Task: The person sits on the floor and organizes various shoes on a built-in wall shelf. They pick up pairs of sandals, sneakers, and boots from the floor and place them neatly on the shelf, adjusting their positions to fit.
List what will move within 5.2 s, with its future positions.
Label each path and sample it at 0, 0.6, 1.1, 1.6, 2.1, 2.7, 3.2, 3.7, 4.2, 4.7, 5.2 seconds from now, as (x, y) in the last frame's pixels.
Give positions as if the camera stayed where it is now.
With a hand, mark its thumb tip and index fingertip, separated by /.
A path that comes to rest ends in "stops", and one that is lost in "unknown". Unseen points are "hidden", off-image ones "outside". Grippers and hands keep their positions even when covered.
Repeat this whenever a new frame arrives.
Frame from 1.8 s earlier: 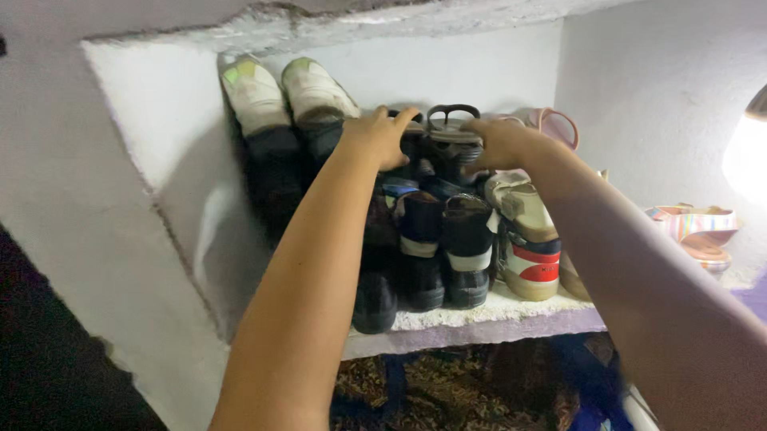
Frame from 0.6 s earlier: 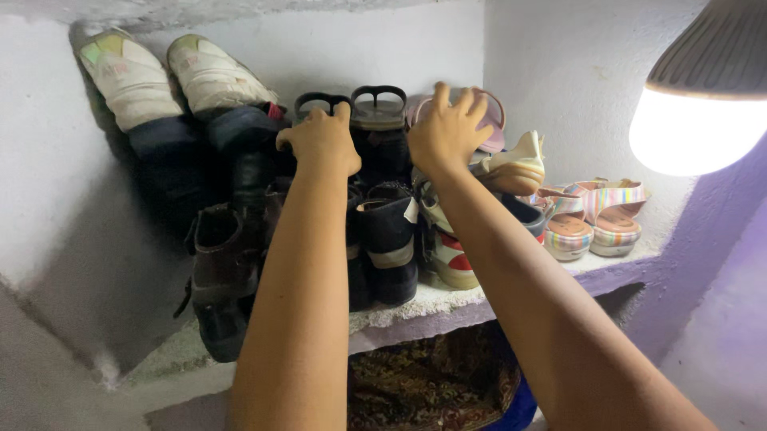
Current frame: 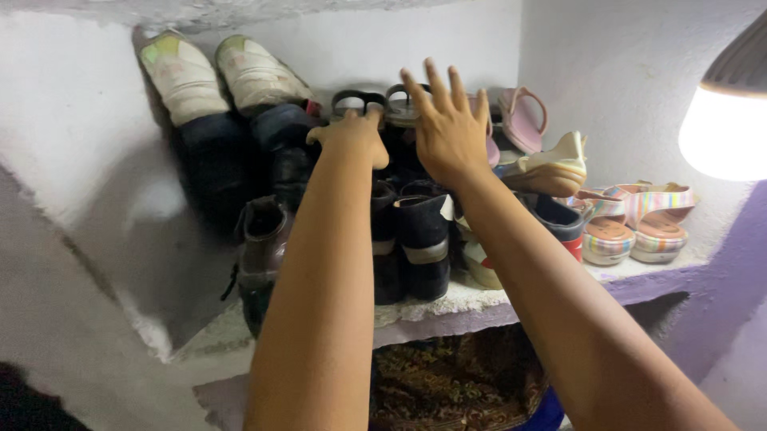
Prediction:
grey flip-flop with black straps: (405, 105) (413, 103) (427, 105) stops
pink flip-flop: (489, 141) (478, 125) (478, 125) (478, 125) (478, 125) (478, 125) (484, 140) (487, 123) stops
pink flip-flop: (523, 120) (523, 120) (523, 120) (523, 120) (523, 120) (548, 137) (547, 135) (555, 134) (559, 129) (563, 99) (517, 117)
cream sandal with tan sole: (481, 207) (481, 207) (481, 207) (522, 205) (529, 200) (499, 194) (473, 194) (473, 194) (473, 194) (473, 194) (463, 188)
cream sandal with tan sole: (549, 169) (549, 169) (560, 172) (571, 176) (570, 185) (554, 188) (539, 184) (539, 184) (539, 184) (542, 176) (536, 174)
left hand: (372, 161)/(372, 106) (271, 173)/(292, 118) (464, 145)/(474, 122) (531, 226)/(515, 152) (579, 208)/(587, 154) (572, 211)/(543, 185) (534, 103)/(514, 130) (505, 156)/(508, 158) (516, 135)/(514, 136) (532, 144)/(524, 150) (482, 145)/(450, 153)
right hand: (421, 123)/(408, 76) (393, 133)/(384, 109) (527, 137)/(527, 126) (570, 216)/(580, 168) (649, 189)/(642, 166) (565, 152)/(597, 131) (548, 161)/(576, 140) (587, 133)/(598, 123) (588, 128)/(600, 119) (595, 120)/(610, 99) (548, 153)/(546, 134)

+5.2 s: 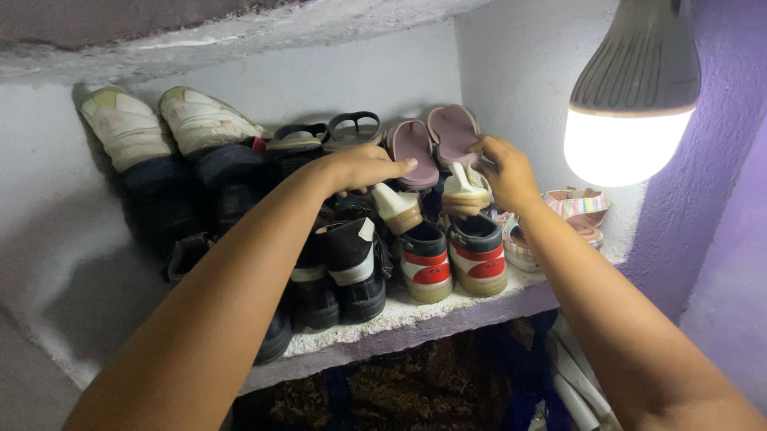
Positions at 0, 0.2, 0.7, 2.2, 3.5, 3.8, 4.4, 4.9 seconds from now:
cream sandal with tan sole: (397, 207) (398, 210) (411, 202) (410, 217) (408, 201) stops
cream sandal with tan sole: (466, 192) (466, 192) (466, 192) (449, 210) (462, 192) stops
left hand: (406, 166)/(385, 175) (425, 191)/(414, 185) (423, 206)/(419, 179) (407, 250)/(395, 197) (299, 327)/(275, 271) (290, 383)/(255, 315) (233, 420)/(176, 339) (253, 374)/(194, 300)
right hand: (479, 168)/(473, 151) (472, 175)/(458, 144) (484, 164)/(470, 137) (461, 208)/(454, 186) (463, 278)/(504, 212) (504, 323)/(542, 246) (542, 338)/(589, 243) (545, 334)/(590, 239)

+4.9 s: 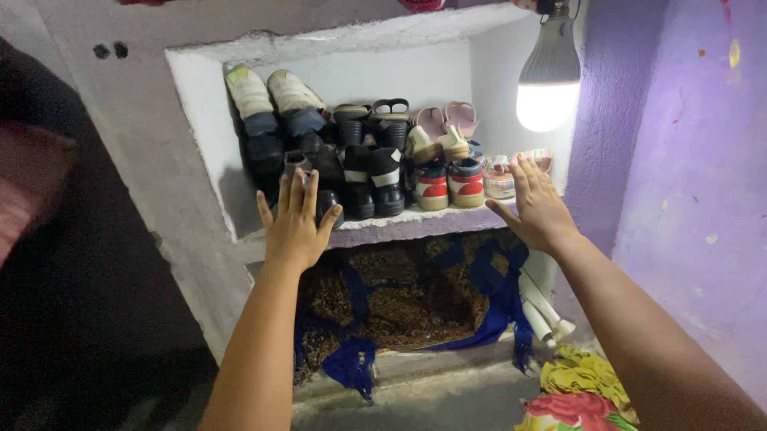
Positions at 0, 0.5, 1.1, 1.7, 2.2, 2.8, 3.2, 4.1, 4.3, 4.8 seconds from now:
left hand: (339, 209)/(313, 170) (352, 203)/(323, 162) (430, 190)/(407, 146) (410, 191)/(385, 144) (336, 205)/(303, 157) (310, 215)/(277, 170) (322, 213)/(293, 168) (328, 212)/(287, 169) (323, 210)/(281, 170) (314, 210)/(278, 168)
right hand: (489, 203)/(517, 158) (504, 203)/(532, 157) (583, 197)/(615, 154) (552, 195)/(579, 152) (481, 196)/(498, 153) (450, 202)/(463, 161) (462, 202)/(478, 162) (494, 201)/(514, 160) (489, 201)/(508, 160) (485, 205)/(496, 160)

